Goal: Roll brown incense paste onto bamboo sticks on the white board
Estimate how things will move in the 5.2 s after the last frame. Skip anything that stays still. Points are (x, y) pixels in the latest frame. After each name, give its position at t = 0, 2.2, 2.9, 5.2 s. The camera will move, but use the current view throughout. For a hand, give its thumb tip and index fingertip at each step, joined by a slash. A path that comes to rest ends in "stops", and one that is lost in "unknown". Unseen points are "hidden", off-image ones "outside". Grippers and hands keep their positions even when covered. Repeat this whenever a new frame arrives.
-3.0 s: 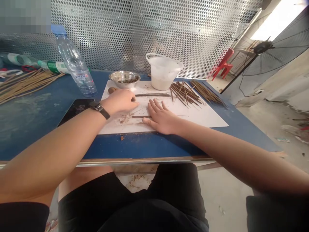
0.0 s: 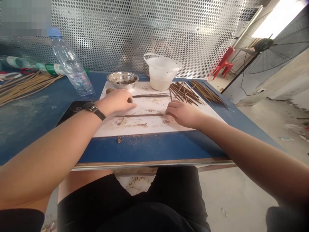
brown paste-coated incense stick: (143, 115) (148, 119) (145, 125) (153, 116)
right hand: (168, 112)/(166, 117) (142, 131)/(153, 113) (130, 142)/(143, 119) (151, 115)/(154, 103)

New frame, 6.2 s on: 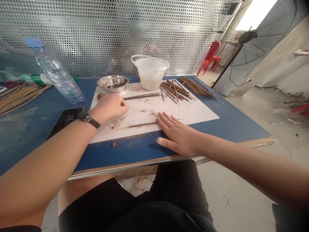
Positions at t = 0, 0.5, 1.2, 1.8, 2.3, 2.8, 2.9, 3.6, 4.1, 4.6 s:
brown paste-coated incense stick: (153, 124) (152, 119) (152, 123) (159, 123) (134, 125) (134, 133) (137, 131) (138, 122) (139, 133) (142, 126)
right hand: (154, 142)/(153, 118) (154, 128)/(155, 111) (165, 139)/(161, 115) (184, 117)/(184, 122) (155, 110)/(151, 112) (134, 134)/(139, 114) (134, 129)/(139, 111) (140, 113)/(143, 101) (137, 139)/(138, 115) (140, 126)/(141, 107)

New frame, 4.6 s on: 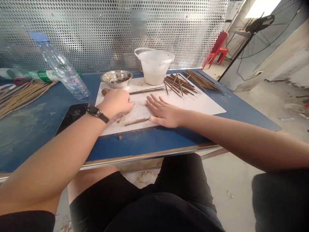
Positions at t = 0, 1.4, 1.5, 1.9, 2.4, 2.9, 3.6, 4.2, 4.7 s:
brown paste-coated incense stick: (147, 120) (154, 117) (156, 120) (154, 117) (156, 118) (159, 122) (160, 118) (162, 117) (164, 118)
right hand: (145, 120)/(145, 102) (157, 114)/(152, 97) (162, 122)/(155, 102) (147, 94)/(146, 88) (151, 122)/(153, 105) (159, 132)/(157, 110) (164, 138)/(162, 114) (169, 135)/(167, 112) (176, 139)/(169, 112)

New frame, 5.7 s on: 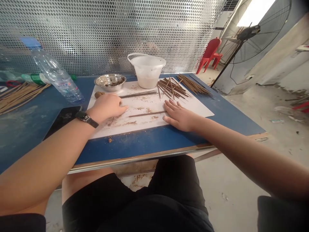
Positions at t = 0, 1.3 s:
right hand: (159, 120)/(161, 105) (152, 118)/(154, 104)

